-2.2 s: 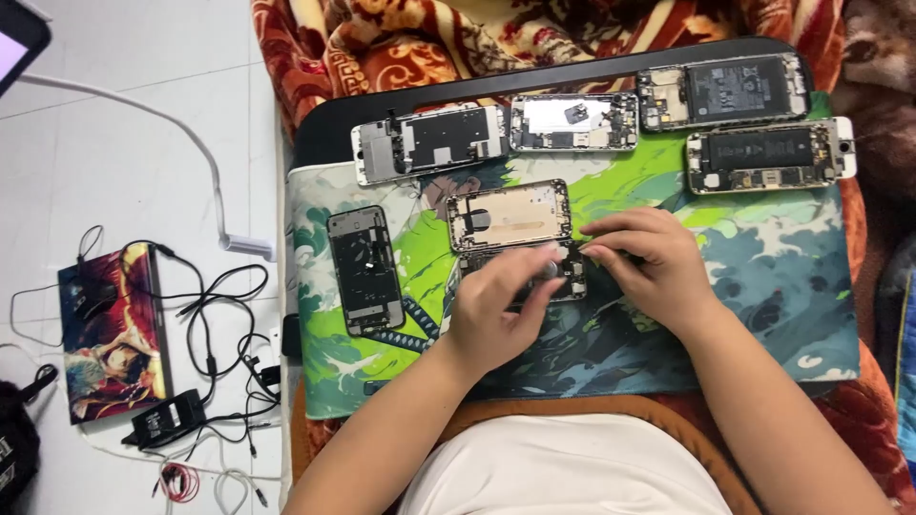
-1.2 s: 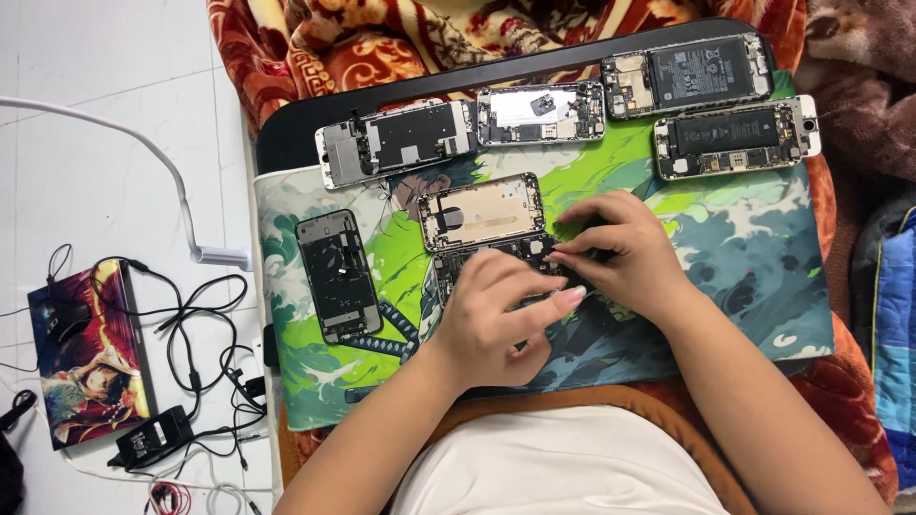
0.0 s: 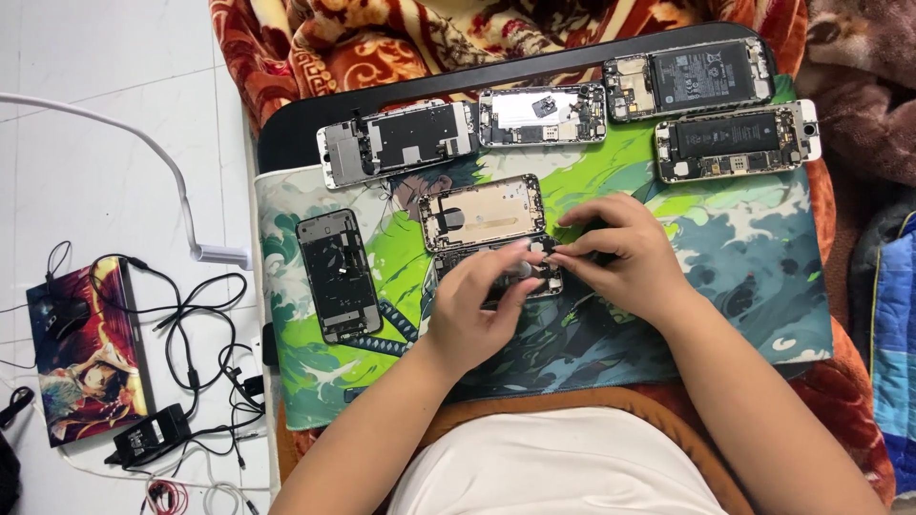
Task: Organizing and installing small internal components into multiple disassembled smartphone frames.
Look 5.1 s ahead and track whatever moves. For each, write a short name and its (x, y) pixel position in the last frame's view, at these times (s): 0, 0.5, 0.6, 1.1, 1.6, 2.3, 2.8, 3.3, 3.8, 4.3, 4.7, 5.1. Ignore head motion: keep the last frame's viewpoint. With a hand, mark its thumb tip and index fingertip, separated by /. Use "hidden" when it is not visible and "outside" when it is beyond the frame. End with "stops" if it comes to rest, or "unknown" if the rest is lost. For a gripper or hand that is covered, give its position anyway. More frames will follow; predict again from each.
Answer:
small gray precision screwdriver: (521, 269) (548, 279) (548, 279) (566, 300) (523, 267) (523, 251) (522, 252) (528, 257) (518, 254) (544, 274) (551, 278) (559, 282)
left hand: (540, 277)/(528, 241) (554, 289)/(563, 258) (556, 289)/(562, 258) (557, 313)/(607, 303) (533, 276)/(527, 233) (529, 263)/(516, 227) (529, 266)/(514, 229) (533, 269)/(519, 240) (522, 261)/(496, 235) (550, 283)/(557, 253) (556, 290)/(584, 268) (540, 315)/(585, 288)
right hand: (556, 247)/(563, 248) (561, 249)/(562, 250) (562, 249)/(563, 249) (555, 249)/(567, 254) (557, 248)/(564, 250) (555, 271)/(557, 260) (556, 270)/(555, 260) (557, 273)/(557, 258) (560, 252)/(558, 252) (564, 241)/(571, 243) stops

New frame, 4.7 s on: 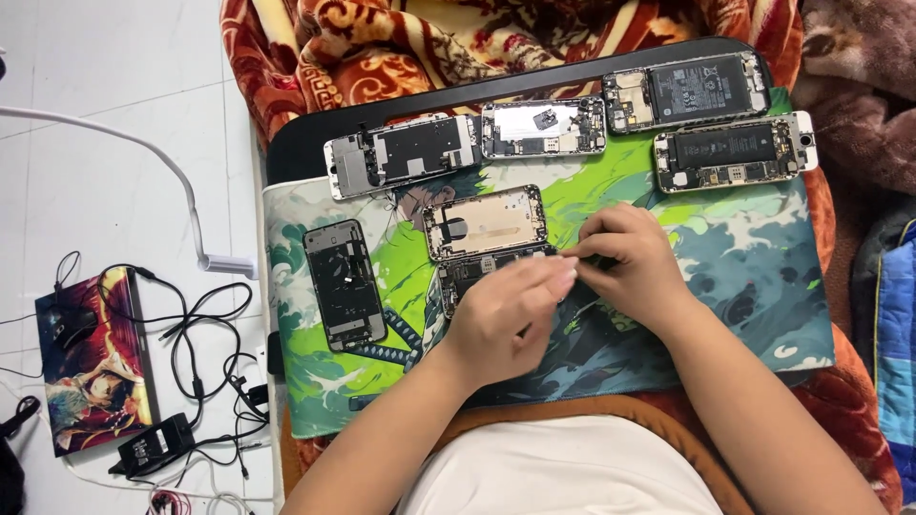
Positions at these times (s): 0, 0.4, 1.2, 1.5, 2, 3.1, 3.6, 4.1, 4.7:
small gray precision screwdriver: (554, 281) (561, 285) (529, 264) (516, 255) (525, 261) (528, 278) (552, 287) (565, 295) (567, 303)
left hand: (558, 292)/(586, 271) (542, 318)/(588, 290) (552, 286)/(573, 261) (524, 268)/(505, 233) (532, 270)/(509, 246) (539, 284)/(531, 261) (553, 294)/(565, 272) (555, 301)/(587, 290) (544, 330)/(592, 307)

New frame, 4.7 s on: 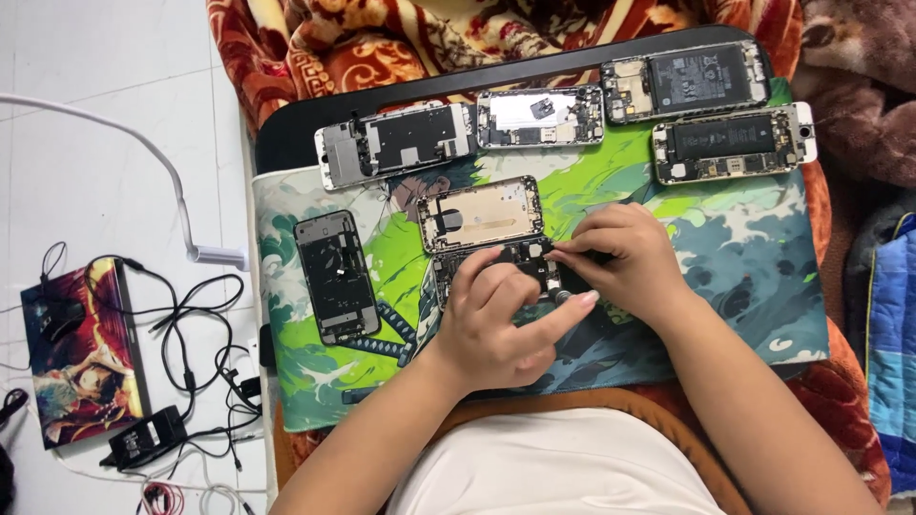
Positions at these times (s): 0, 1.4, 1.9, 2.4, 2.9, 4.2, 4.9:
small gray precision screwdriver: (563, 296) (522, 261) (516, 260) (417, 214) (410, 208) (479, 212) (475, 216)
left hand: (540, 324)/(588, 300) (530, 268)/(519, 235) (530, 265)/(515, 238) (436, 226)/(382, 191) (432, 217)/(377, 184) (491, 224)/(475, 185) (484, 225)/(458, 190)
right hand: (556, 246)/(563, 250) (546, 264)/(548, 267) (544, 262)/(545, 263) (549, 230)/(547, 234) (480, 211)/(488, 209) (523, 183)/(529, 201) (512, 219)/(509, 216)

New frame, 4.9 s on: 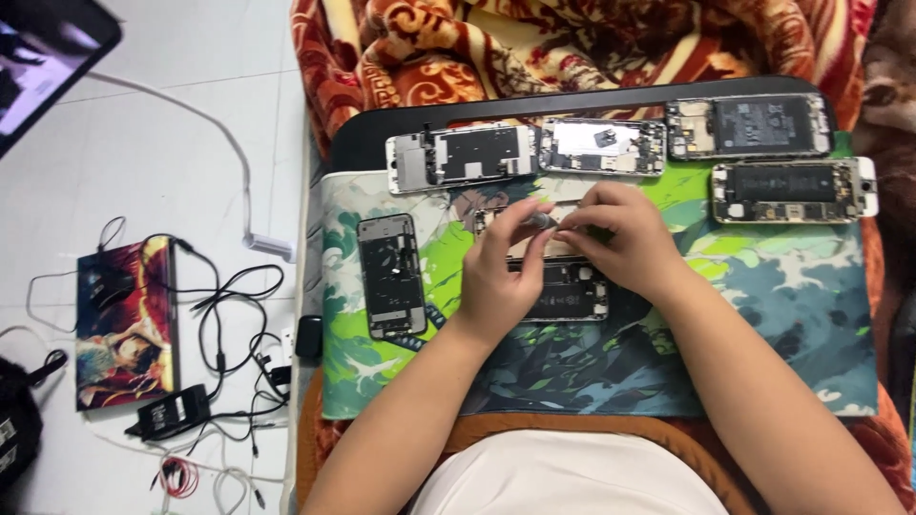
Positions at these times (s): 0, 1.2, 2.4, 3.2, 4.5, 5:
small gray precision screwdriver: (542, 222) (574, 256) hidden hidden hidden hidden
left hand: (547, 232)/(532, 195) (581, 267)/(575, 231) (625, 269)/(653, 258) (647, 291)/(652, 287) (629, 291)/(662, 295) (601, 284)/(663, 290)
right hand: (566, 231)/(565, 227) (596, 322)/(619, 267) (590, 310)/(627, 269) (812, 411)/(782, 375) unknown

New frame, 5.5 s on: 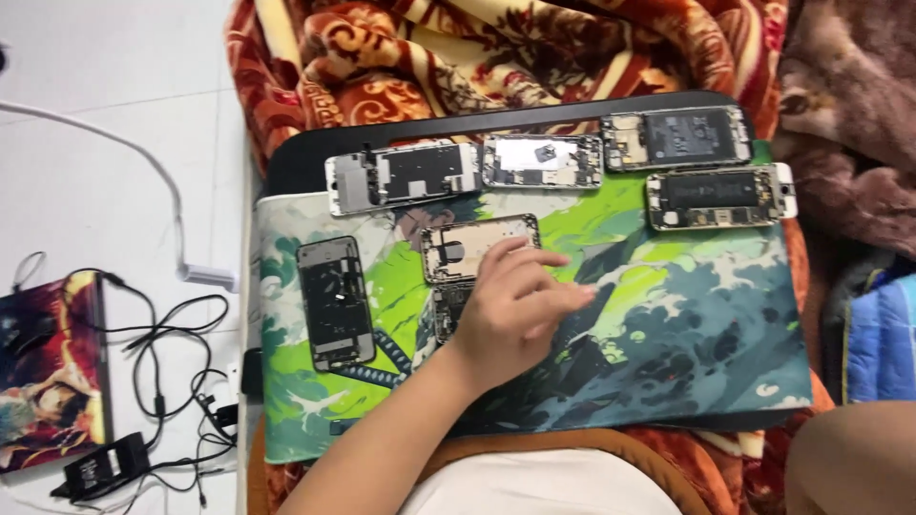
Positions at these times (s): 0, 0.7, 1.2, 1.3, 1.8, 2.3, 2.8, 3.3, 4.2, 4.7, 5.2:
small gray precision screwdriver: hidden (464, 220) (499, 228) (497, 226) (489, 222) (478, 222) (467, 217) (465, 218) (476, 224) (516, 264) (548, 283)
left hand: (568, 288)/(593, 296) (482, 240)/(455, 195) (508, 241)/(503, 197) (507, 238)/(501, 193) (502, 237)/(489, 192) (499, 236)/(468, 189) (494, 234)/(451, 188) (492, 233)/(447, 189) (499, 240)/(460, 194) (531, 278)/(511, 231) (555, 293)/(556, 257)
right hand: (809, 506)/(866, 509) (574, 337)/(581, 316) (552, 240)/(540, 238) (543, 245)/(534, 240) (517, 257)/(522, 246) (511, 250)/(512, 246) (507, 252)/(508, 241) (505, 251)/(509, 241) (511, 252)/(515, 248) (555, 334)/(572, 269) (547, 334)/(570, 285)

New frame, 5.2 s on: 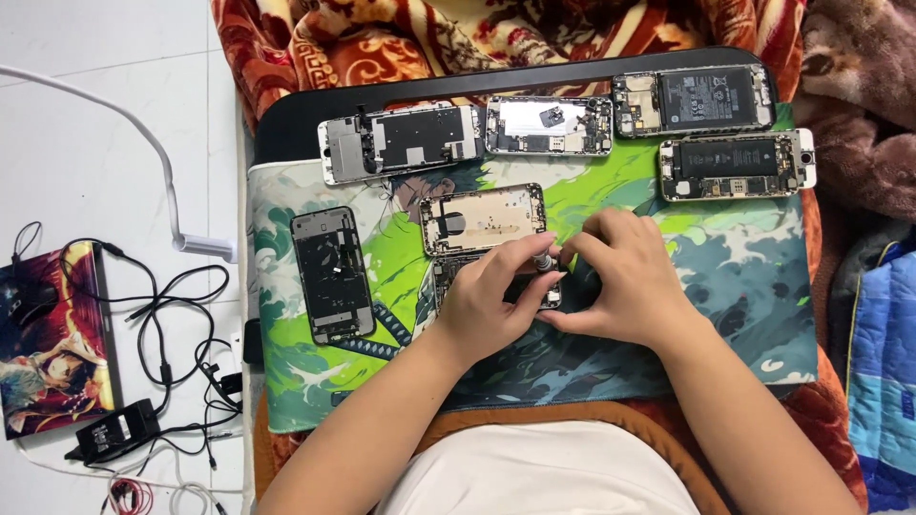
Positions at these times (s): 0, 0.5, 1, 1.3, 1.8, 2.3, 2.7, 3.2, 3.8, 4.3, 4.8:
small gray precision screwdriver: (544, 260) (551, 268) hidden hidden hidden hidden hidden (514, 239) (480, 205) (509, 229) (533, 247)
left hand: (552, 271)/(553, 233) (558, 275)/(567, 239) (575, 280)/(593, 273) (574, 275)/(599, 272) (591, 283)/(594, 283) (586, 290)/(610, 272) (573, 284)/(588, 281) (519, 245)/(516, 215) (489, 219)/(476, 171) (517, 244)/(504, 195) (544, 257)/(542, 219)
right hand: (543, 313)/(567, 262) (542, 308)/(572, 257) (550, 297)/(575, 260) (548, 303)/(572, 258) (558, 296)/(574, 262) (555, 304)/(572, 261) (549, 300)/(583, 264) (543, 309)/(567, 262) (537, 310)/(563, 263) (545, 257)/(545, 251) (548, 252)/(547, 253)

